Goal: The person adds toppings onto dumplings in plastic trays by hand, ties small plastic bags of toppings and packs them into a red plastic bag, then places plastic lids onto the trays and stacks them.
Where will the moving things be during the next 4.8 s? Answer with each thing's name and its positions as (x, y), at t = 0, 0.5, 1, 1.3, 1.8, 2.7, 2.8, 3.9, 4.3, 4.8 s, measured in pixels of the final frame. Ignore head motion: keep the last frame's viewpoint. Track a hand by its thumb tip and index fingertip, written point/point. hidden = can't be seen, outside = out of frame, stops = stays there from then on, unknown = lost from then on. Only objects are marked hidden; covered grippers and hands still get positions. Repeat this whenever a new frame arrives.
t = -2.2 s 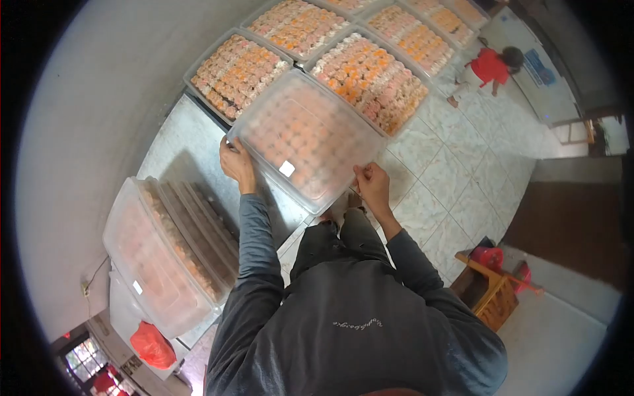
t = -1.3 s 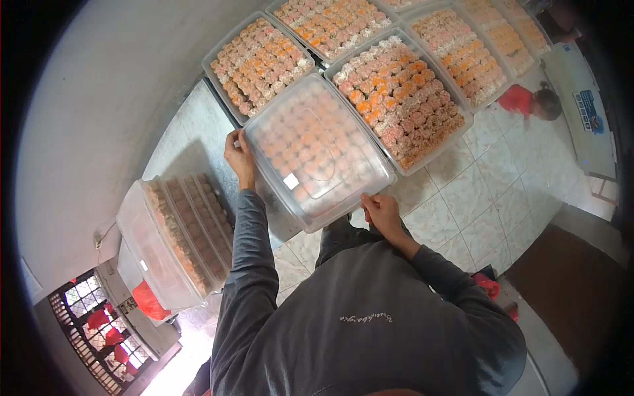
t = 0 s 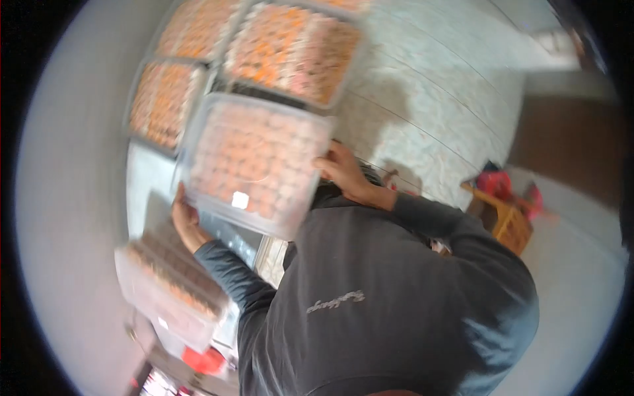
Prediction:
clear plastic tray of dumplings: (256, 163) (239, 184) (238, 181) (235, 180) (233, 174) (214, 194) (208, 198) (187, 214) (183, 218) (183, 218)
translucent lid with white label: (256, 162) (238, 184) (237, 181) (233, 180) (231, 175) (211, 196) (205, 200) (181, 215) stops
stack of lidded dumpling trays: (173, 289) (173, 289) (173, 289) (173, 289) (173, 289) (167, 291) (160, 295) (155, 291) stops
translucent lid with white label: hidden hidden hidden hidden hidden (157, 341) (157, 341) (162, 315) (159, 341) (187, 378)
left hand: (182, 183)/(188, 180) (184, 221)/(186, 222) (180, 228)/(186, 229) (179, 233)/(185, 234) (175, 231)/(178, 232) (220, 318)/(213, 306) (205, 323)/(199, 310) (175, 334)/(177, 331) (176, 373)/(182, 372) outside
right hand: (316, 161)/(315, 156) (286, 191)/(291, 196) (247, 156)/(238, 142) (237, 157)/(226, 148) (235, 153)/(225, 144) (217, 186)/(210, 174) (212, 192)/(206, 177) (194, 233)/(187, 211) (287, 204)/(284, 185) (257, 289)/(232, 275)

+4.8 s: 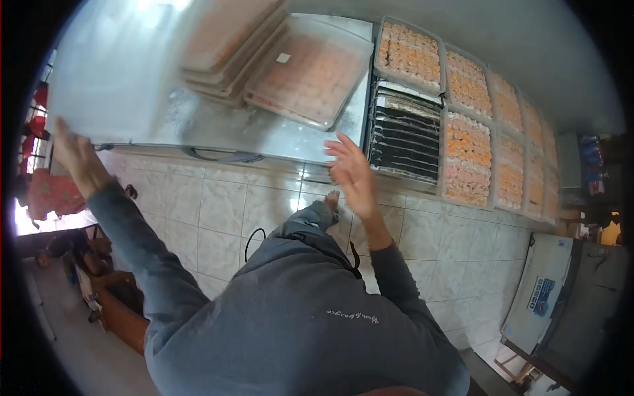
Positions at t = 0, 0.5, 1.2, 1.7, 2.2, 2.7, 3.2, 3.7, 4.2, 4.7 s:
clear plastic tray of dumplings: (308, 76) (308, 76) (310, 75) (308, 77) (275, 75) hidden hidden hidden hidden hidden
translucent lid with white label: (309, 72) (309, 72) (298, 80) (297, 83) (268, 77) hidden hidden hidden hidden hidden
clear plastic tray of dumplings: (468, 158) (468, 158) (468, 158) (468, 158) (468, 158) (468, 158) (468, 158) (463, 158) (430, 158) (418, 151)
translucent lid with white label: (117, 69) (422, 93) (437, 96) (429, 94) (358, 66) (352, 54) (456, 148) (473, 156) (435, 156) (420, 150)
translucent lid with white label: hidden hidden hidden hidden hidden (290, 77) (325, 71) stops
left hand: (63, 122)/(62, 111) (338, 101)/(327, 93) (250, 84)/(239, 88) (241, 95)/(235, 97) (243, 97)/(237, 97) (245, 97)/(236, 101) (413, 139)/(409, 133) (449, 151)/(443, 145) (403, 152)/(398, 148) (383, 153)/(378, 147)
right hand: (331, 168)/(339, 136) (452, 138)/(450, 134) (468, 121)/(458, 119) (464, 114)/(455, 113) (403, 73)/(396, 71) (385, 64)/(384, 59) (493, 169)/(497, 161) (504, 166)/(504, 168) (476, 160)/(477, 158) (373, 85)/(378, 102)

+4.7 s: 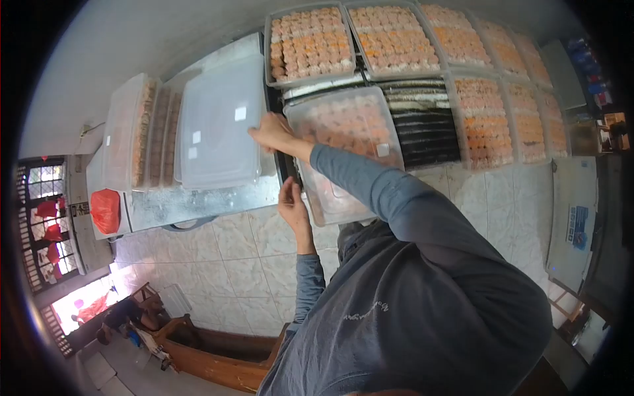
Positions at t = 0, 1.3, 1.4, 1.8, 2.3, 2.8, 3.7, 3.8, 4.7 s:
clear plastic tray of dumplings: (482, 121) (480, 120) (477, 122) (468, 127) (371, 160) (346, 156) (343, 144) stops
clear plastic tray of dumplings: (393, 40) (393, 40) (393, 40) (393, 40) (393, 40) (393, 40) (424, 100) stops
translucent lid with white label: (221, 124) (479, 119) (477, 121) (468, 126) (370, 159) (345, 155) (343, 142) stops
left hand: (296, 182)/(292, 176) (464, 104)/(453, 97) (459, 107)/(452, 104) (449, 115)/(443, 116) (318, 165)/(313, 166) (283, 154)/(275, 148) (252, 162)/(244, 158) (246, 158)/(237, 154) (244, 190)/(234, 184)
right hand: (249, 129)/(263, 142) (524, 134)/(523, 134) (521, 136)/(521, 138) (510, 135)/(509, 130) (435, 153)/(432, 147) (414, 117)/(408, 123) (457, 134)/(456, 140) (462, 134)/(465, 141) (237, 154)/(249, 160)

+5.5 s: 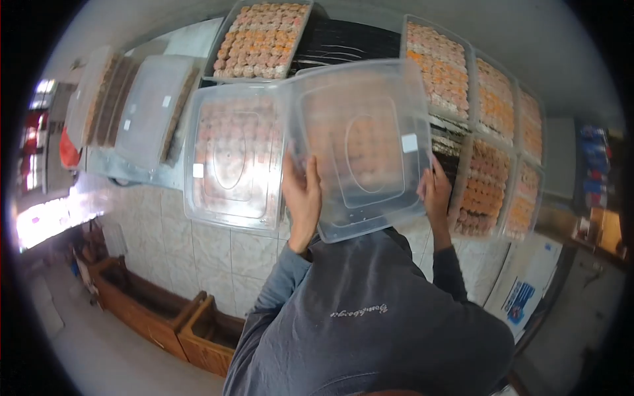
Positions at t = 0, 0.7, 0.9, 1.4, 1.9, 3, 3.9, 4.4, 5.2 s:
clear plastic tray of dumplings: (355, 139) (355, 131) (353, 129) (378, 152) (243, 166) (231, 146) stops
clear plastic tray of dumplings: (439, 69) (439, 69) (439, 69) (439, 69) (439, 69) (439, 69) (432, 81) (421, 126) (414, 129)
translucent lid with white label: (359, 148) (353, 130) (351, 127) (377, 151) (245, 164) (229, 141) stops
translucent lid with white label: (154, 109) (154, 109) (154, 109) (154, 109) (154, 109) (151, 114) (135, 88) (418, 126) (411, 127)
left hand: (310, 159)/(295, 144) (311, 158)/(303, 145) (309, 152)/(300, 141) (320, 182)/(312, 173) (185, 205)/(182, 193) (153, 167)/(144, 157) (131, 209)/(108, 186) (441, 203)/(445, 194) (367, 115)/(362, 111)
right hand: (421, 169)/(422, 151) (406, 149)/(408, 137) (403, 141)/(403, 135) (441, 169)/(441, 157) (301, 186)/(306, 173) (269, 162)/(274, 161) (419, 114)/(410, 123) (453, 146)/(459, 138) (461, 145)/(462, 142)

